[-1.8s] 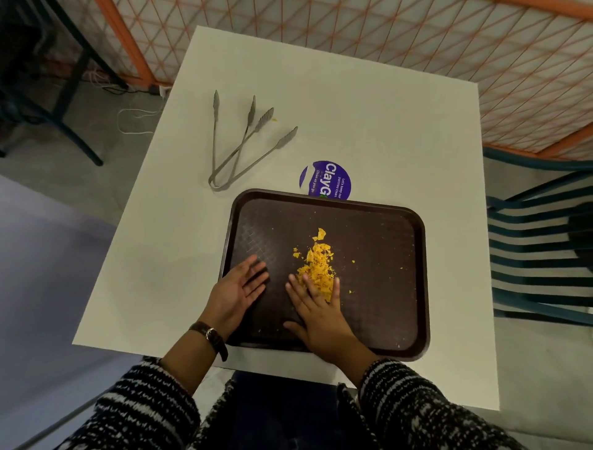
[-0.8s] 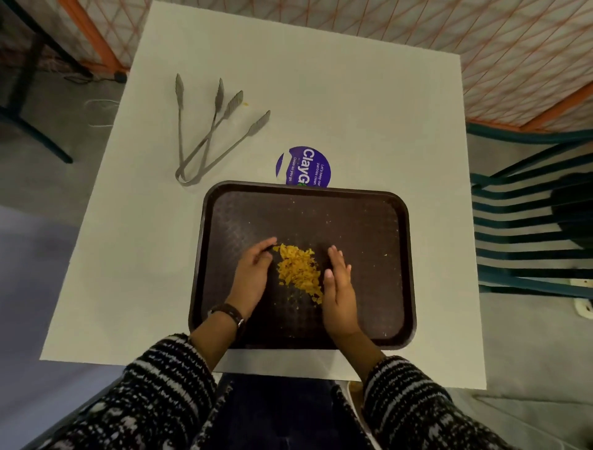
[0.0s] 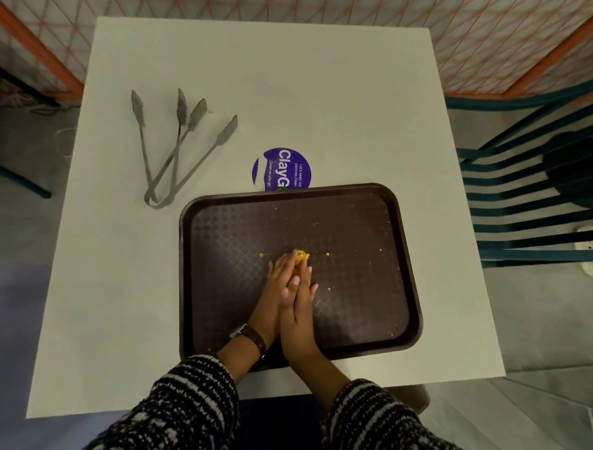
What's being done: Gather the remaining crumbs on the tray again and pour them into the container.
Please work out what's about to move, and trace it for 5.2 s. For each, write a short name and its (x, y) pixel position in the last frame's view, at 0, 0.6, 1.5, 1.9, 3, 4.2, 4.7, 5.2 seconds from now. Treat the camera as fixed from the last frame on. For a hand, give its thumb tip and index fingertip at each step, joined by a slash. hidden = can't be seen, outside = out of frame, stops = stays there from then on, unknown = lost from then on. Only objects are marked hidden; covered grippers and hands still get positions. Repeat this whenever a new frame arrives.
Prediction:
handful of yellow crumbs: (298, 260) (286, 269) (361, 322) outside (416, 410) hidden hidden hidden
left hand: (308, 276)/(298, 250) (266, 260)/(284, 251) (327, 309)/(364, 291) outside (413, 402)/(410, 393) (258, 318)/(274, 295) (217, 280)/(234, 263) (212, 283)/(226, 267)
right hand: (287, 282)/(304, 261) (308, 262)/(289, 251) (410, 319)/(372, 298) outside/(488, 449) (433, 423)/(429, 412) (342, 342)/(333, 327) (281, 332)/(303, 269) (280, 279)/(304, 239)

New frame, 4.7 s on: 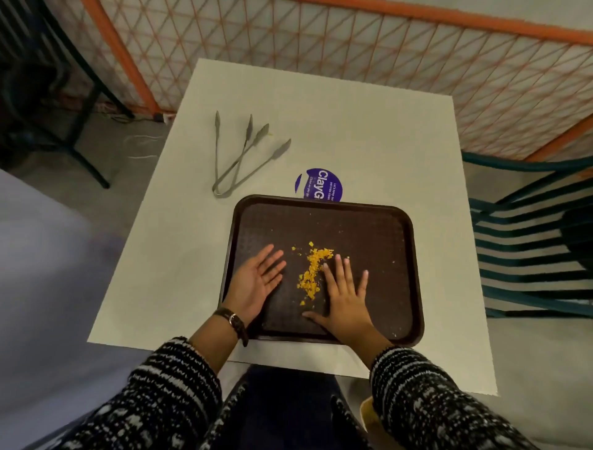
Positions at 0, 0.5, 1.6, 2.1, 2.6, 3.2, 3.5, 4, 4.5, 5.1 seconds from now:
small pile of yellow crumbs: (313, 271) (313, 263) (321, 266) (316, 271) (316, 271) (317, 269) (313, 269) (315, 264) (317, 258) (340, 299)
left hand: (263, 254)/(275, 246) (256, 256)/(267, 249) (304, 275)/(300, 244) (301, 278)/(298, 247) (307, 282)/(300, 238) (307, 259)/(306, 240) (279, 256)/(278, 239) (267, 261)/(269, 245) (236, 247)/(242, 231) (227, 263)/(224, 258)
right hand: (302, 310)/(327, 264) (306, 269)/(329, 242) (332, 270)/(349, 246) (312, 294)/(335, 257) (330, 286)/(356, 245) (321, 284)/(338, 257) (308, 277)/(318, 252) (316, 281)/(306, 267) (320, 258)/(317, 250) (344, 288)/(338, 286)

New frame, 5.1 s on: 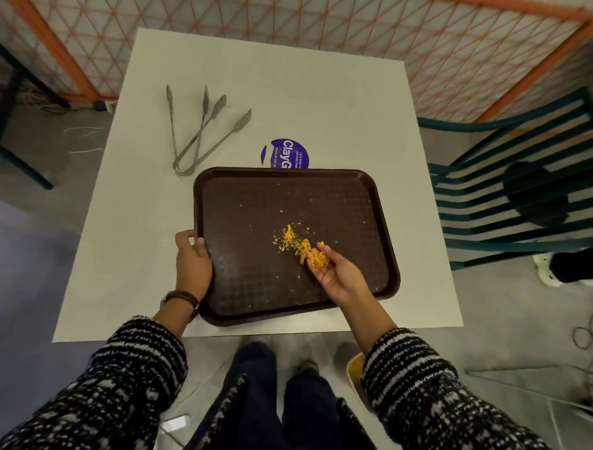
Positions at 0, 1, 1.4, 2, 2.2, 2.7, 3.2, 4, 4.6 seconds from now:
brown plastic tray: (291, 241) outside outside outside outside (348, 435) (374, 436) outside (398, 430)
small pile of yellow crumbs: (319, 259) outside (428, 430) hidden hidden hidden hidden hidden hidden
left hand: (200, 237)/(196, 234) outside unknown
right hand: (322, 249)/(315, 247) outside (425, 419)/(423, 420) (406, 419)/(403, 406) outside outside outside outside (450, 447)/outside

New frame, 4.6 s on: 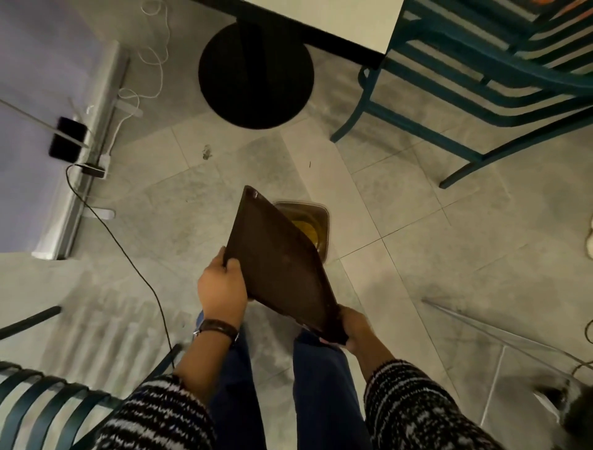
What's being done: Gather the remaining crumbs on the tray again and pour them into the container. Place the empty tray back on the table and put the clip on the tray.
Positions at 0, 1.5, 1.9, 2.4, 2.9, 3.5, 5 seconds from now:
brown plastic tray: (280, 264) outside outside outside outside outside outside
left hand: (228, 257)/(225, 243) outside outside outside outside outside outside
right hand: (334, 309)/(327, 311) (280, 22)/(287, 40) (298, 0)/(299, 16) outside outside outside outside

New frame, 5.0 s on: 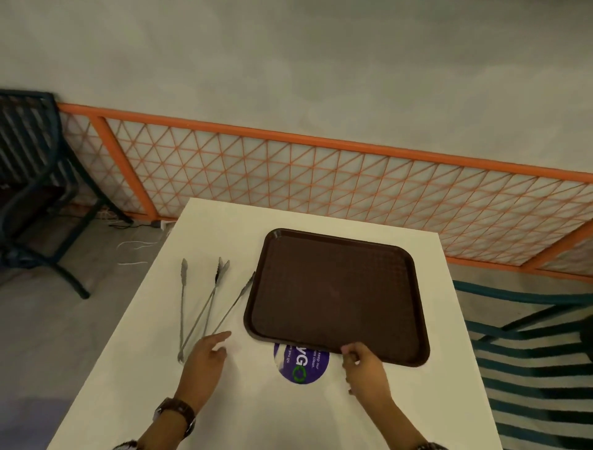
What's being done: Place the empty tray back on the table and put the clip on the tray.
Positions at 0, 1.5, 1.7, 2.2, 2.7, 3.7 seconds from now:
metal tongs: (196, 309) (194, 308) (196, 300) (241, 299) (266, 296) (295, 283)
metal tongs: (215, 311) (302, 363) (325, 343) (348, 296) (368, 298) (371, 298)
left hand: (222, 350)/(232, 334) (181, 340)/(185, 338) (186, 324)/(188, 325) (230, 320)/(229, 307) (253, 316)/(255, 302) (283, 301)/(281, 290)
right hand: (344, 351)/(341, 353) (304, 383)/(307, 378) (332, 358)/(334, 360) (358, 306)/(361, 309) (378, 313)/(380, 304) (378, 315)/(387, 309)

